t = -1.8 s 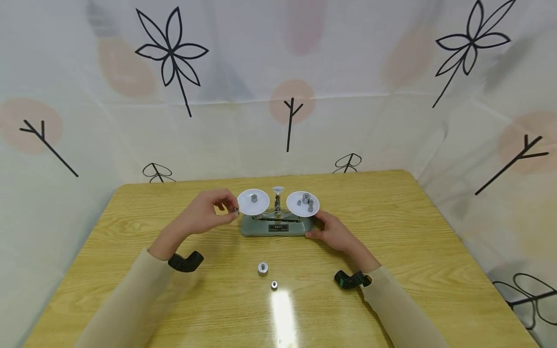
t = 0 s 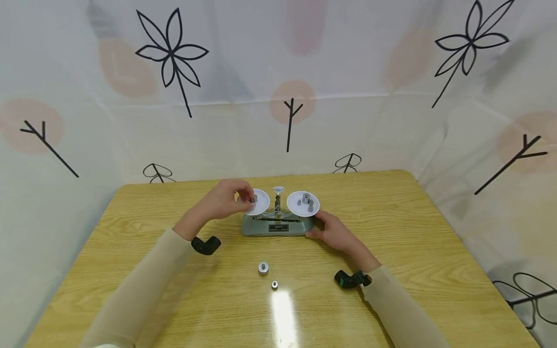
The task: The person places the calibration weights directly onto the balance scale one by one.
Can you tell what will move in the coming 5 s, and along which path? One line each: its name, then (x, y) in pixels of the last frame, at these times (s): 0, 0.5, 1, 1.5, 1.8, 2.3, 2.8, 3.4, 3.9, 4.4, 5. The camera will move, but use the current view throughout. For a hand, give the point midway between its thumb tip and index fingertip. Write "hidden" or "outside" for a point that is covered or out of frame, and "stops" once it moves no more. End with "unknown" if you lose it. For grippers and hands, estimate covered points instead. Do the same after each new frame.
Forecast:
left hand: (261, 205) (260, 204) (257, 204) (256, 208) (257, 214) (262, 230) (269, 243) (273, 261) (274, 269) stops

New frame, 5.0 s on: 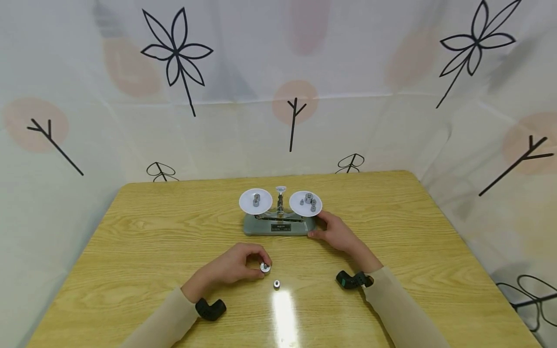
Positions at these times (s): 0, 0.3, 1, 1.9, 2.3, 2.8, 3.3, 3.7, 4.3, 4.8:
large silver calibration weight: (265, 268) (264, 268) (260, 267) (252, 250) (246, 238) (240, 224) (239, 209) (241, 203) (244, 197) (247, 197)
left hand: (275, 273) (275, 273) (271, 272) (262, 255) (255, 243) (249, 229) (249, 214) (250, 207) (254, 201) (257, 200)

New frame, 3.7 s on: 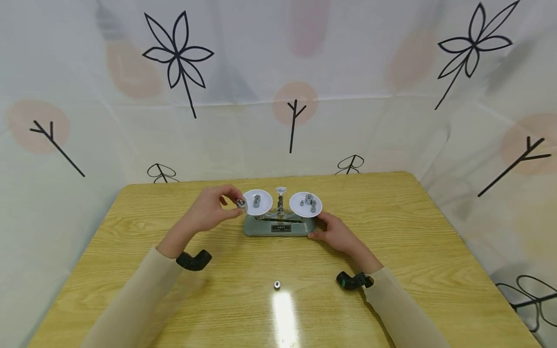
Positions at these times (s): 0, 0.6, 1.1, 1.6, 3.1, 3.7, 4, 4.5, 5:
left hand: (251, 208) (254, 202) (257, 201) (258, 203) (252, 219) (271, 259) (289, 279) (299, 294) (298, 295)

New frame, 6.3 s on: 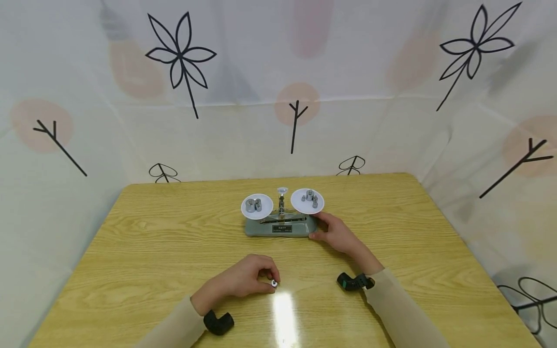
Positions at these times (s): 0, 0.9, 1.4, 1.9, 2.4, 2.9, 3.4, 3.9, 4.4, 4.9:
small silver calibration weight: (274, 283) (275, 283) (273, 278) (267, 269) (258, 258) (251, 247) (248, 234) (250, 221) (251, 214) (252, 212)
left hand: (285, 289) (285, 288) (283, 283) (277, 274) (267, 262) (260, 251) (258, 239) (261, 224) (261, 217) (262, 214)

